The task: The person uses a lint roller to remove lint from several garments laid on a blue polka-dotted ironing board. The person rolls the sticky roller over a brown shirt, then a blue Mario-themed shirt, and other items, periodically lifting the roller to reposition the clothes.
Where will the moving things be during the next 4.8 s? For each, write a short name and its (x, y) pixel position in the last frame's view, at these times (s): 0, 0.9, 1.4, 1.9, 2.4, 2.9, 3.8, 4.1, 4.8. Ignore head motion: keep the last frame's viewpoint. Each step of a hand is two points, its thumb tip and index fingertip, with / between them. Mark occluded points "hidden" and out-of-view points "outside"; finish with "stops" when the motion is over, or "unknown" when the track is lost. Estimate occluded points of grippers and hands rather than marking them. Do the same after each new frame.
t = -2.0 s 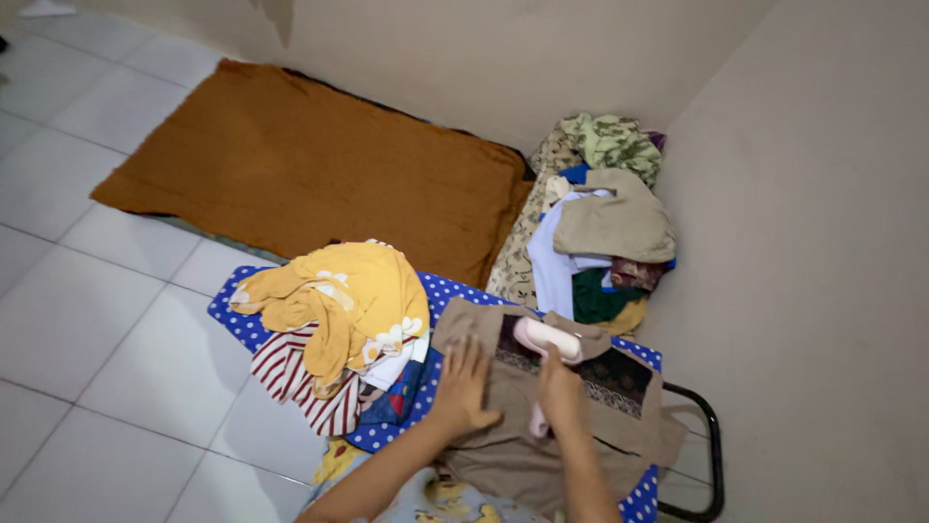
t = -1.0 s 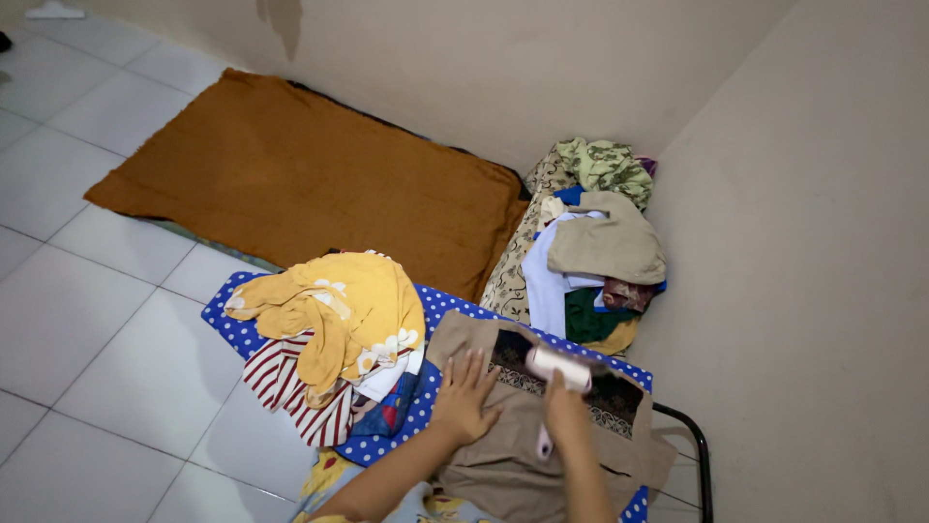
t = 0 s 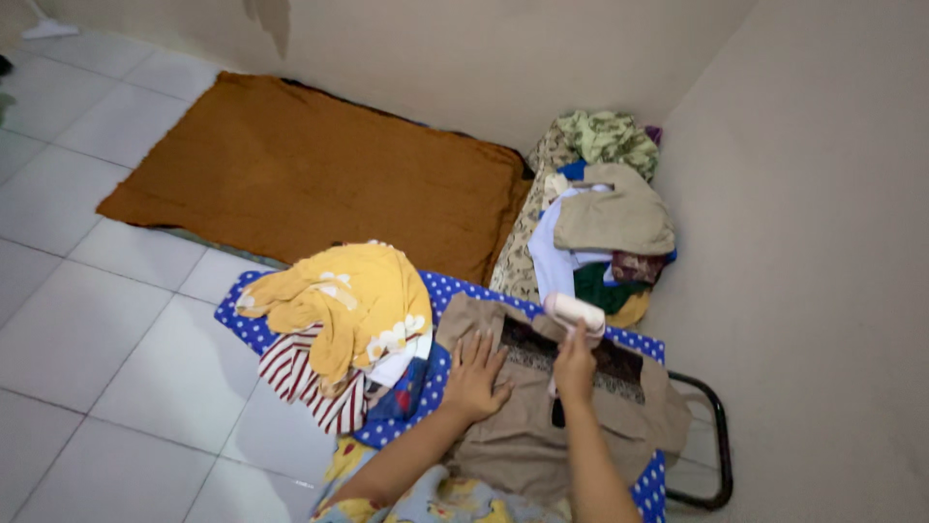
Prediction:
pink lint roller: (575, 317) (539, 338) (642, 385) (715, 428) (587, 390) (531, 365) (651, 359) (662, 359) (586, 339)
brown shirt with dark patterned panel: (552, 407) (552, 407) (556, 419) (732, 232) (631, 207) stops
yellow floral garment: (343, 305) (343, 305) (343, 305) (343, 305) (343, 305) (340, 304) (526, 371) (521, 388) (322, 262)
left hand: (510, 386)/(503, 346) (494, 412)/(482, 350) (500, 414)/(494, 416) (746, 220)/(728, 184) (458, 321)/(460, 311) (331, 308)/(324, 310) (458, 317)/(468, 315) (464, 358)/(456, 320) (331, 286)/(327, 266)
right hand: (568, 337)/(584, 318) (533, 359)/(549, 349) (646, 404)/(654, 401) (709, 462)/(726, 457) (585, 419)/(602, 404) (530, 399)/(541, 378) (598, 380)/(600, 381) (608, 376)/(611, 376) (549, 369)/(551, 352)

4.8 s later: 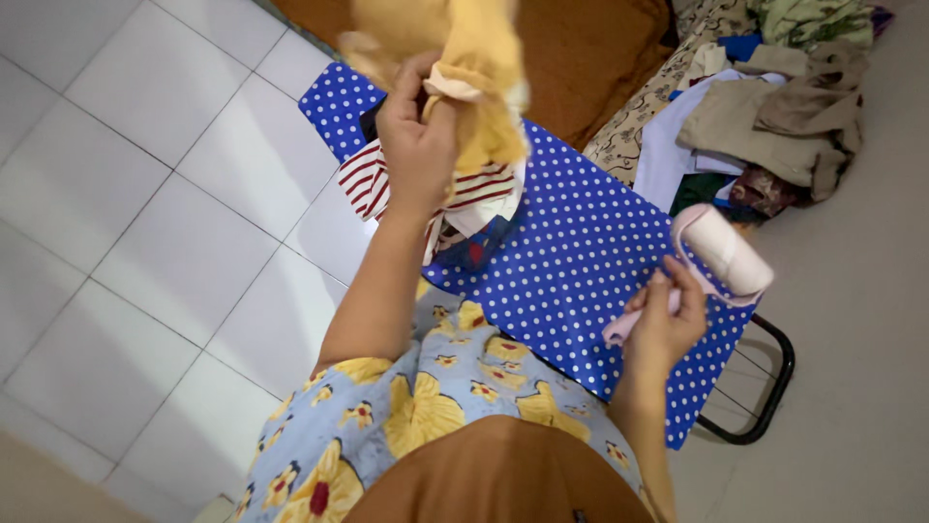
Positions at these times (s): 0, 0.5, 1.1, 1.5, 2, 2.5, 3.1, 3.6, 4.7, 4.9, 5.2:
pink lint roller: (717, 257) (680, 269) (557, 197) (630, 209) (852, 309) (921, 378) outside outside (670, 300) (730, 305) outside
yellow floral garment: (447, 70) (413, 122) (406, 115) stops
blue Mario shirt: (472, 251) (472, 251) (479, 211) (503, 226) (678, 303) (668, 307) (710, 311) (659, 295) (633, 255) (647, 270) (724, 315)
white garment: (486, 212) (486, 212) (480, 160) (489, 172) (547, 231) (541, 210) (447, 175) stops
left hand: (450, 104)/(452, 76) (495, 231)/(489, 182) (460, 176)/(452, 172) (451, 165)/(449, 169) (533, 228)/(524, 183) (520, 210)/(525, 198) (559, 295)/(579, 228) (563, 210)/(565, 190) (609, 295)/(593, 300) (620, 303)/(630, 274) (610, 231)/(626, 209)
right hand: (656, 276)/(665, 259) (627, 288)/(627, 275) (501, 246)/(517, 219) (564, 241)/(568, 236) (736, 304)/(747, 302) (794, 347)/(808, 351) (827, 362)/(852, 365) (857, 295)/(894, 297) (572, 331)/(624, 303) (639, 329)/(657, 317) (815, 398)/(821, 380)

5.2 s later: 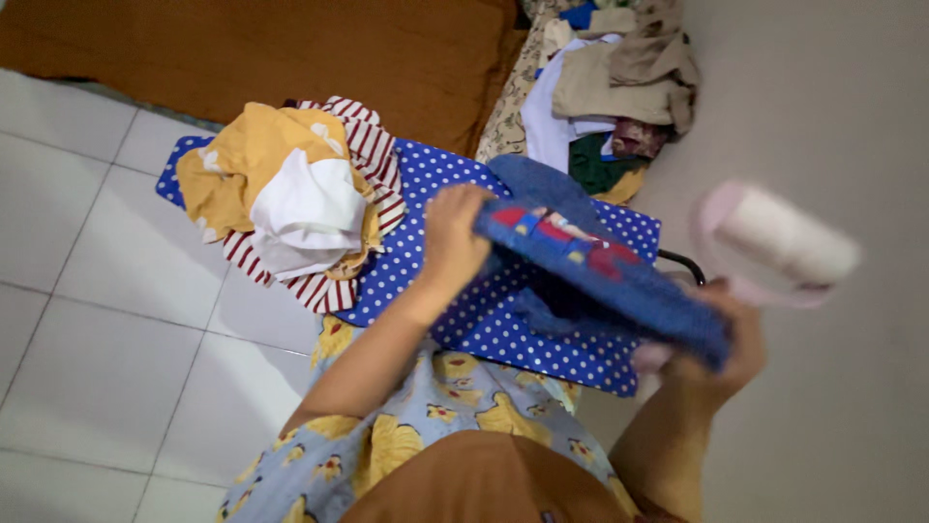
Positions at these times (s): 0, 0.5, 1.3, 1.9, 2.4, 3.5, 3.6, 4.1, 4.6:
pink lint roller: (774, 247) outside (557, 267) (501, 136) (609, 240) (599, 148) (581, 146) (533, 227) (553, 307)
blue Mario shirt: (588, 269) (694, 104) (534, 250) stops
left hand: (488, 220)/(494, 197) (533, 35)/outside (481, 262)/(464, 220) (464, 281)/(435, 237) (476, 277)/(453, 237) (557, 318)/(536, 253) (551, 311)/(533, 251) (482, 260)/(467, 226) (446, 240)/(452, 222)
right hand: (693, 313)/(693, 296) (852, 164)/(867, 133) (574, 303)/(595, 271) (515, 151)/(522, 143) (617, 269)/(629, 256) (605, 168)/(611, 157) (594, 169)/(599, 155) (531, 254)/(538, 238) (565, 332)/(568, 312)

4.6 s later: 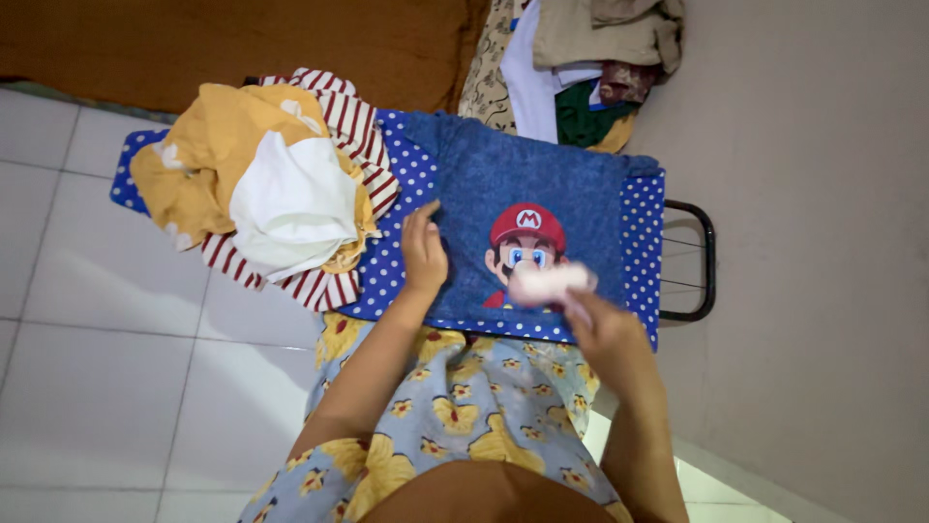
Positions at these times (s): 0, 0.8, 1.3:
pink lint roller: (553, 285) (513, 304) (602, 186)
left hand: (431, 225)/(435, 204) (453, 231)/(440, 204) (507, 253)/(484, 203)
right hand: (568, 309)/(569, 288) (523, 330)/(522, 308) (600, 219)/(611, 200)

